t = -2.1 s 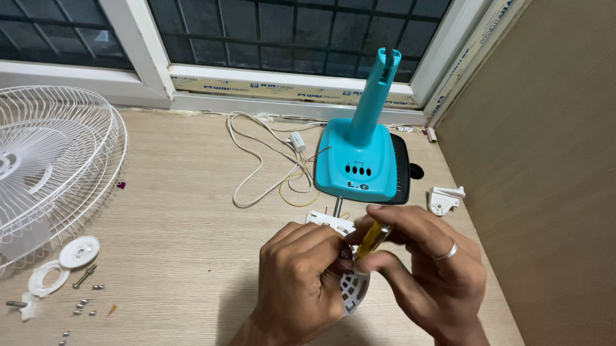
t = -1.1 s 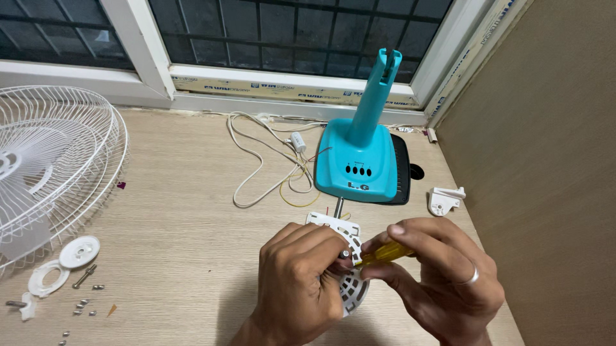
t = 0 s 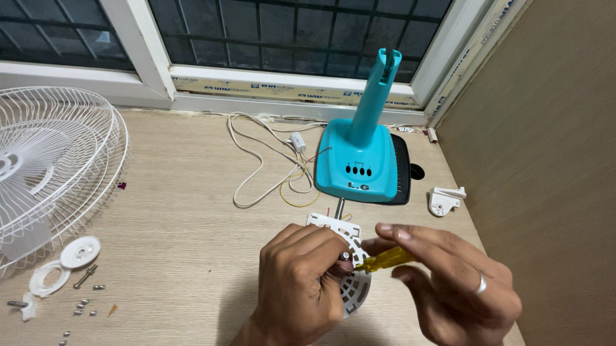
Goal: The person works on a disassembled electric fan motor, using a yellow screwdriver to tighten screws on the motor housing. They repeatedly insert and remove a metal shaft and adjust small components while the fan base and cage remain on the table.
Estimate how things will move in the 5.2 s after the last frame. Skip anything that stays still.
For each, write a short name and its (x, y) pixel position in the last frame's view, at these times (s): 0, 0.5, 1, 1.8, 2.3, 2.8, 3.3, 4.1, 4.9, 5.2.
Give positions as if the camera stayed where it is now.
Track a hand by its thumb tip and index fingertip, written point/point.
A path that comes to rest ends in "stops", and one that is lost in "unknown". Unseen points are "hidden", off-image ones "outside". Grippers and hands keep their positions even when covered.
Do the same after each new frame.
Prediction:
yellow screwdriver: (384, 260) (385, 260) (387, 262) (382, 262) (382, 265) (378, 270) (374, 273) (369, 276) (373, 269) (374, 266)
right hand: (394, 263)/(395, 231) (392, 258)/(396, 232) (389, 260)/(398, 234) (383, 263)/(394, 240) (376, 271)/(394, 242) (374, 294)/(388, 255) (378, 279)/(382, 257) (379, 281)/(381, 267) (375, 275)/(381, 251) (375, 282)/(380, 248)

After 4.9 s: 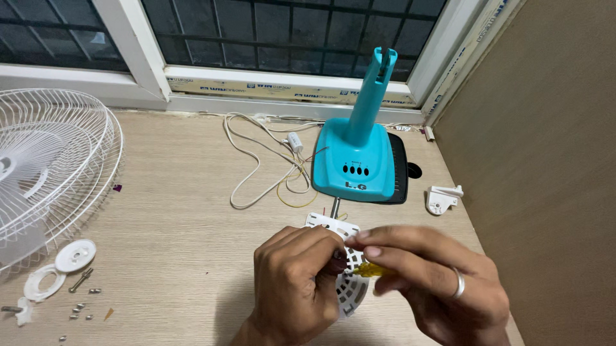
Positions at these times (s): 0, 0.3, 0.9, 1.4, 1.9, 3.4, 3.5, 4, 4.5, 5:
yellow screwdriver: (368, 270) (369, 267) (365, 265) (367, 262) (354, 266) (359, 264) (362, 264) (364, 267) (373, 250) (380, 237)
left hand: (323, 263)/(331, 263) (326, 262)/(332, 263) (336, 261)/(332, 267) (320, 264)/(332, 264) (312, 263)/(327, 257) (316, 280)/(328, 263) (324, 281)/(326, 269) (318, 273)/(329, 262) (317, 267)/(325, 262) (329, 251)/(333, 257)
right hand: (370, 276)/(375, 252) (369, 283)/(374, 249) (352, 272)/(364, 235) (373, 263)/(380, 243) (354, 271)/(356, 251) (366, 253)/(368, 239) (353, 269)/(369, 241) (352, 270)/(371, 255) (372, 252)/(400, 255) (381, 230)/(380, 195)

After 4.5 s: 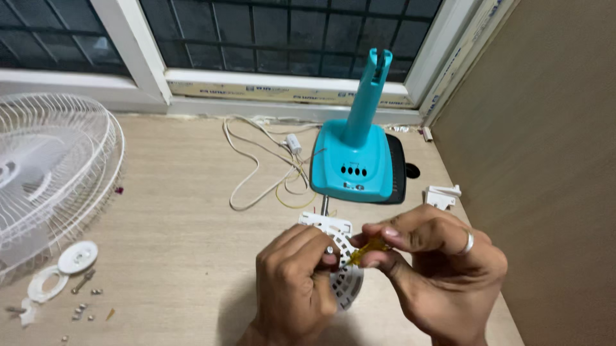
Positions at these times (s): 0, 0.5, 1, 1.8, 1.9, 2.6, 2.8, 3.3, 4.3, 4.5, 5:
white fan motor with slotted cover: (339, 266) (346, 276) (345, 288) (339, 282) (340, 282) (331, 272) (332, 271) (334, 275) (339, 278) (336, 306) outside
yellow screwdriver: (368, 251) (375, 238) (359, 246) (374, 249) (379, 243) (360, 244) (357, 243) (362, 244) (386, 248) (406, 244) (400, 239)
left hand: (314, 268)/(322, 263) (326, 252)/(330, 258) (318, 259)/(329, 253) (320, 259)/(326, 258) (323, 256)/(327, 257) (322, 250)/(328, 247) (319, 252)/(324, 253) (312, 269)/(324, 260) (325, 248)/(328, 251) (336, 247)/(327, 237) outside/(276, 221)
right hand: (366, 253)/(394, 255) (376, 231)/(374, 197) (370, 250)/(352, 225) (351, 257)/(376, 221) (351, 254)/(376, 208) (361, 246)/(359, 215) (355, 246)/(351, 218) (335, 263)/(354, 221) (401, 245)/(425, 204) (430, 229)/(432, 208) (412, 245)/(402, 245)

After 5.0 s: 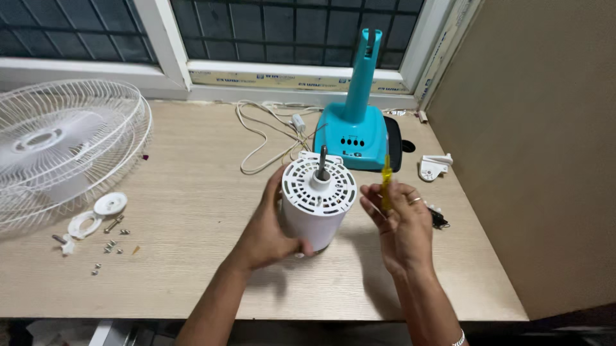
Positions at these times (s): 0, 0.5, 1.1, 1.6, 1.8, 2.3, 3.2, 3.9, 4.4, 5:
white fan motor with slotted cover: (318, 200) (316, 217) (313, 221) (301, 209) (303, 208) (302, 199) (302, 199) (302, 199) (306, 187) (314, 189)
yellow screwdriver: (387, 183) (353, 216) (344, 211) (340, 197) (346, 195) (367, 186) (249, 228) (246, 240) stops
left hand: (319, 252)/(290, 164) (320, 246)/(300, 173) (305, 224)/(312, 181) (296, 221)/(305, 177) (271, 194)/(283, 162) (263, 185)/(257, 174) (153, 232)/(140, 225) (261, 205)/(258, 192) (316, 189)/(321, 205) (324, 210)/(325, 220)
right hand: (396, 186)/(390, 189) (375, 193)/(338, 215) (334, 198)/(331, 215) (327, 201)/(325, 211) (331, 199)/(332, 202) (357, 181)/(355, 188) (249, 236)/(255, 229) (260, 224)/(265, 211) (346, 188)/(347, 185) (345, 195)/(345, 191)

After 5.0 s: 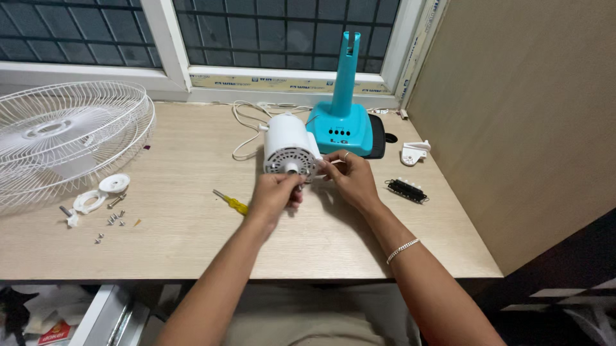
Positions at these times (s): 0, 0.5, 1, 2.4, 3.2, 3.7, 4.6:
white fan motor with slotted cover: (290, 149) (284, 149) (283, 146) (290, 163) (292, 142) (295, 126) (291, 108)
left hand: (302, 177)/(304, 188) (303, 179)/(285, 191) (295, 169)/(285, 181) (297, 166)/(292, 155) (293, 126)/(293, 144) (305, 147)/(300, 148) (303, 129)/(296, 137)
right hand: (322, 164)/(322, 162) (317, 166)/(318, 165) (323, 159)/(324, 160) (328, 157)/(326, 161) (325, 148)/(321, 144) stops

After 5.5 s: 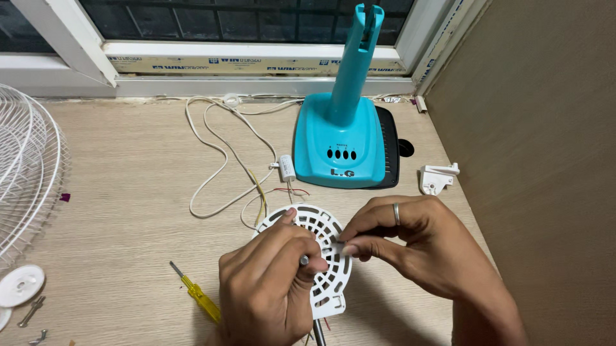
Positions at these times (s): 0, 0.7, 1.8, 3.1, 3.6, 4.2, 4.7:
white fan motor with slotted cover: (310, 259) (314, 267) (318, 266) (321, 264) (306, 249) (250, 221) (274, 219)
yellow screwdriver: (197, 294) (197, 294) (197, 294) (197, 294) (197, 294) (214, 313) (238, 339)
small metal screw: (338, 245) (339, 260) hidden hidden hidden hidden hidden
left hand: (319, 247)/(310, 253) (320, 261)/(320, 278) (331, 261)/(327, 273) (327, 256)/(325, 264) (297, 221)/(303, 235) (232, 188)/(235, 202) (258, 191)/(262, 202)
right hand: (351, 249)/(343, 242) (348, 260)/(339, 252) (351, 259)/(343, 256) (348, 252)/(342, 241) (346, 254)/(324, 223) outside outside

